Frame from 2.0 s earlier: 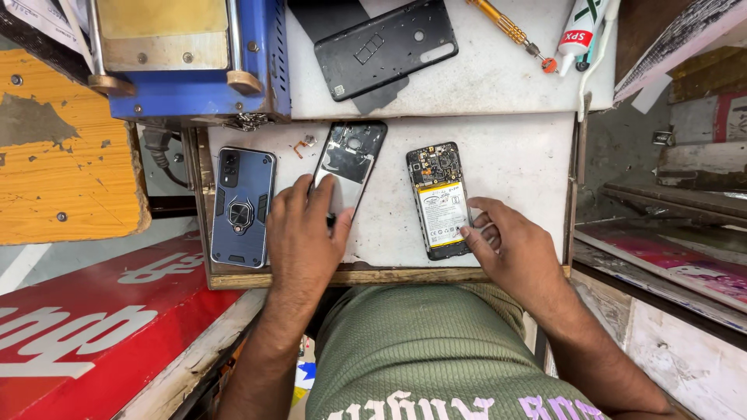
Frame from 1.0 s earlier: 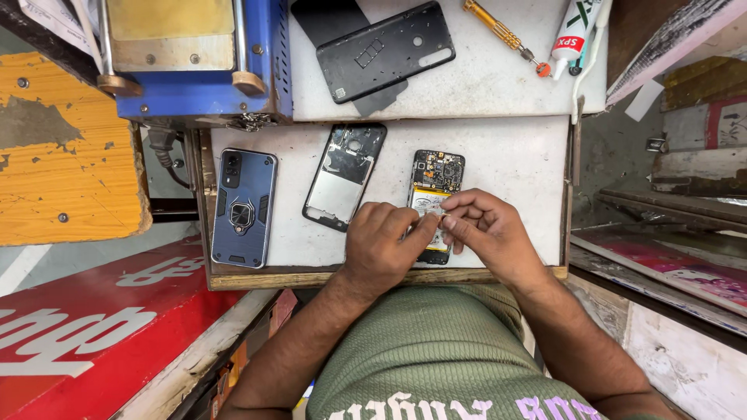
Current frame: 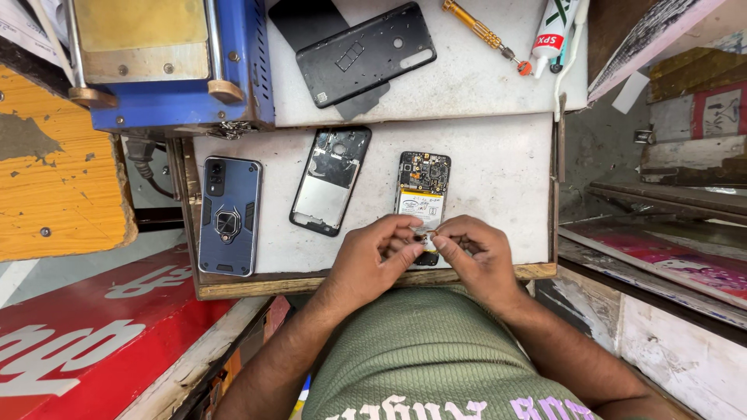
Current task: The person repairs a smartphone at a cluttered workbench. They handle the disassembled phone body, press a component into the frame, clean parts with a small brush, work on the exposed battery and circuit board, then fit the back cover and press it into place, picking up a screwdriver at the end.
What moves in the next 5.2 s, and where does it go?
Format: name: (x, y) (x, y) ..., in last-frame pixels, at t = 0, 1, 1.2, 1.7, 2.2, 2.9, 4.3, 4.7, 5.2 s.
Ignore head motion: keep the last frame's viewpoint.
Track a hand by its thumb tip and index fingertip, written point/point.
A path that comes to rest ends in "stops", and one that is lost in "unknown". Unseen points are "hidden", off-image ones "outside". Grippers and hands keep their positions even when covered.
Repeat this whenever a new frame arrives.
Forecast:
opened phone body with exposed battery: (420, 208) (420, 208) (420, 208) (420, 208) (427, 199) (417, 195) stops
small fingerprint sensor with copper flex cable: (426, 238) (433, 184) (434, 183) (428, 183) (443, 183) stops
small black speaker module: (314, 224) (314, 224) (314, 224) (314, 224) (314, 224) hidden (361, 230) (367, 221) (372, 216)
left hand: (418, 249)/(419, 225) (423, 185)/(421, 173) (425, 185)/(424, 174) (385, 199)/(388, 183) (443, 248)/(439, 201) (339, 216)/(316, 174) (371, 255)/(359, 211) (376, 250)/(365, 211) (391, 244)/(373, 210)
right hand: (437, 241)/(436, 238) (455, 207)/(445, 189) (453, 209)/(443, 192) (458, 209)/(445, 193) (481, 191)/(472, 172) (481, 192)/(476, 168) (477, 192)/(477, 172) (477, 191)/(476, 172) (469, 195)/(466, 177)

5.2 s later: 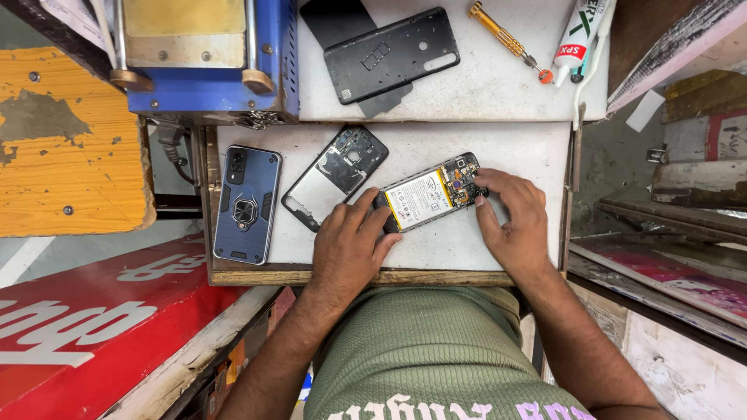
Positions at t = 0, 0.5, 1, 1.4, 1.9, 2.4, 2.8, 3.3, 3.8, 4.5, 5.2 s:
black phone mid-frame with silver panel: (335, 180) (335, 180) (335, 180) (335, 180) (335, 180) (339, 176) (389, 203) (414, 153) (401, 172) (399, 194) (311, 188)
left hand: (399, 244)/(384, 209) (390, 242)/(384, 210) (388, 226)/(378, 198) (391, 237)/(379, 199) (393, 241)/(377, 195) (347, 216)/(323, 173) (375, 245)/(360, 203) (322, 196)/(314, 189) (348, 198)/(337, 174) (387, 235)/(388, 186) (316, 239)/(300, 190)
right hand: (480, 200)/(478, 182) (410, 245)/(398, 225) (399, 239)/(394, 212) (403, 240)/(397, 221) (402, 239)/(389, 209) (446, 217)/(435, 200) (491, 197)/(488, 170) (475, 162)/(465, 141) (460, 177)/(452, 151) (456, 209)/(446, 161) (560, 165)/(560, 163)

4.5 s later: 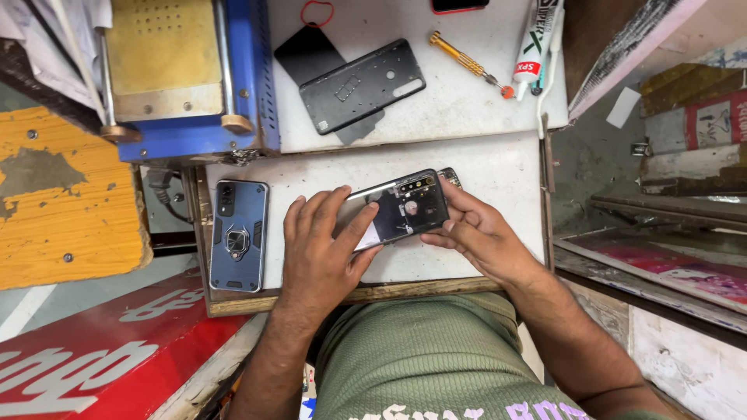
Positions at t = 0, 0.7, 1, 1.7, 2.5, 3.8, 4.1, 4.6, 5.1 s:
black phone mid-frame with silver panel: (386, 212) (301, 215) (322, 218) (356, 216) (315, 198) (424, 213) (413, 209) stops
left hand: (380, 253)/(375, 206) (310, 264)/(292, 217) (301, 267)/(322, 220) (360, 258)/(336, 214) (370, 233)/(347, 197) (406, 262)/(390, 231) (404, 250)/(387, 222) (402, 257)/(386, 220) (390, 268)/(362, 214)
right hand: (444, 222)/(431, 176) (539, 170)/(539, 168) (527, 187)/(523, 180) (481, 196)/(480, 170) (476, 202)/(478, 196) (500, 187)/(496, 174) (471, 200)/(469, 186) (456, 212)/(457, 195) (464, 210)/(465, 193)

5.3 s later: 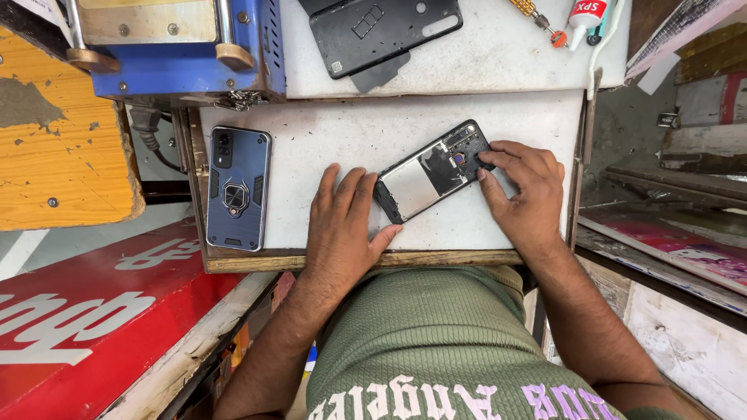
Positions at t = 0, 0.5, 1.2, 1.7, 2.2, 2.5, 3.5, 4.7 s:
black phone mid-frame with silver panel: (434, 171) (431, 172) (432, 173) (433, 170) (429, 169) (324, 179) (438, 170) (428, 170)
left hand: (398, 233)/(369, 176) (390, 230)/(366, 174) (397, 228)/(370, 175) (427, 216)/(422, 170) (422, 207)/(412, 158) (309, 199)/(325, 159) (440, 210)/(430, 165) (441, 221)/(439, 160)
right hand: (480, 175)/(483, 158) (478, 179)/(480, 162) (475, 179)/(475, 166) (473, 180)/(482, 149) (489, 172)/(496, 146) (474, 185)/(472, 158) (499, 177)/(505, 151) (465, 177)/(466, 129)

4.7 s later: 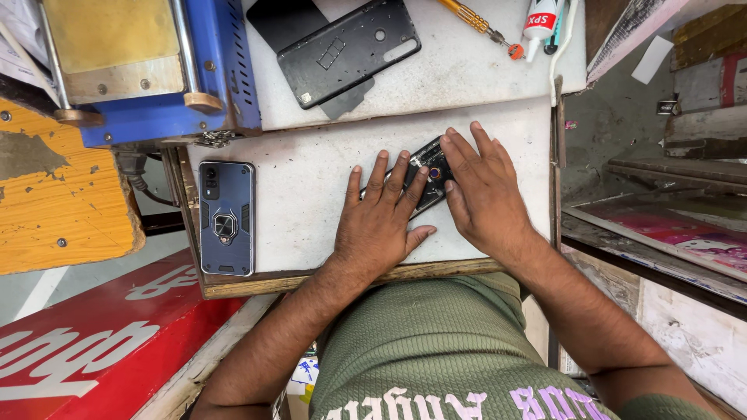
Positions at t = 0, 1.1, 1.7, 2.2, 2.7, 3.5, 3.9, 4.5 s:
opened phone body with exposed battery: (414, 184) (414, 184) (419, 183) (434, 196) (447, 222) (407, 195) (395, 210) (398, 208)
black phone mid-frame with silver panel: (414, 183) (418, 181) (422, 180) (437, 196) (450, 222) (410, 191) (403, 206) (405, 202)
left hand: (433, 232)/(425, 173) (430, 220)/(424, 178) (425, 219)/(418, 171) (434, 208)/(427, 186) (454, 230)/(445, 221) (390, 210)/(367, 177) (402, 210)/(394, 193) (400, 206)/(397, 190)
right hand: (451, 187)/(446, 141) (449, 197)/(453, 166) (452, 199)/(459, 155) (453, 206)/(469, 148) (462, 223)/(460, 210) (443, 208)/(437, 192) (425, 211)/(421, 193) (423, 209)/(423, 190)

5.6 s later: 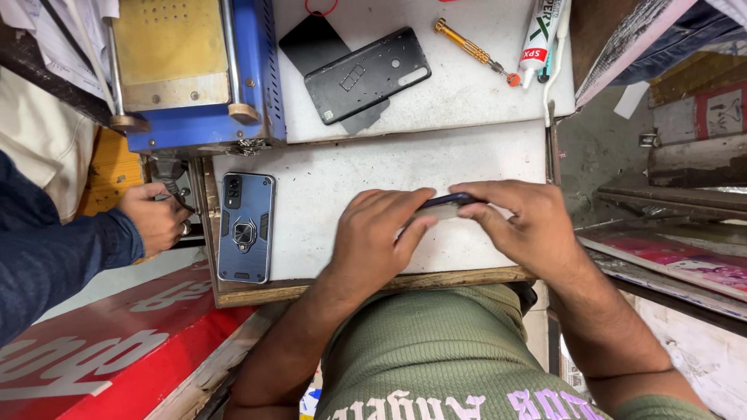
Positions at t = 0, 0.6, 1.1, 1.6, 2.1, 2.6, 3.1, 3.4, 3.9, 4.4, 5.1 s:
opened phone body with exposed battery: (438, 207) (417, 212) (414, 199) (414, 197) (417, 218) (422, 228) (416, 231) (418, 237) (409, 243) (400, 243) (428, 224)
black phone mid-frame with silver panel: (438, 207) (417, 212) (414, 199) (414, 197) (417, 218) (422, 228) (416, 231) (418, 237) (409, 243) (400, 243) (428, 224)
left hand: (424, 218)/(418, 195) (411, 209)/(415, 197) (406, 192)/(410, 177) (404, 196)/(400, 171) (411, 201)/(414, 180) (418, 210)/(421, 190) (413, 213)/(414, 190) (415, 218)/(418, 201) (412, 224)/(415, 201) (408, 222)/(414, 200) (428, 231)/(421, 216)
right hand: (466, 208)/(463, 186) (441, 217)/(437, 196) (439, 213)/(433, 170) (446, 187)/(439, 171) (462, 170)/(448, 176) (465, 177)/(455, 188) (458, 187)/(446, 198) (460, 185)/(453, 199) (449, 202)/(453, 210) (454, 214)/(451, 216) (434, 203)/(435, 200)

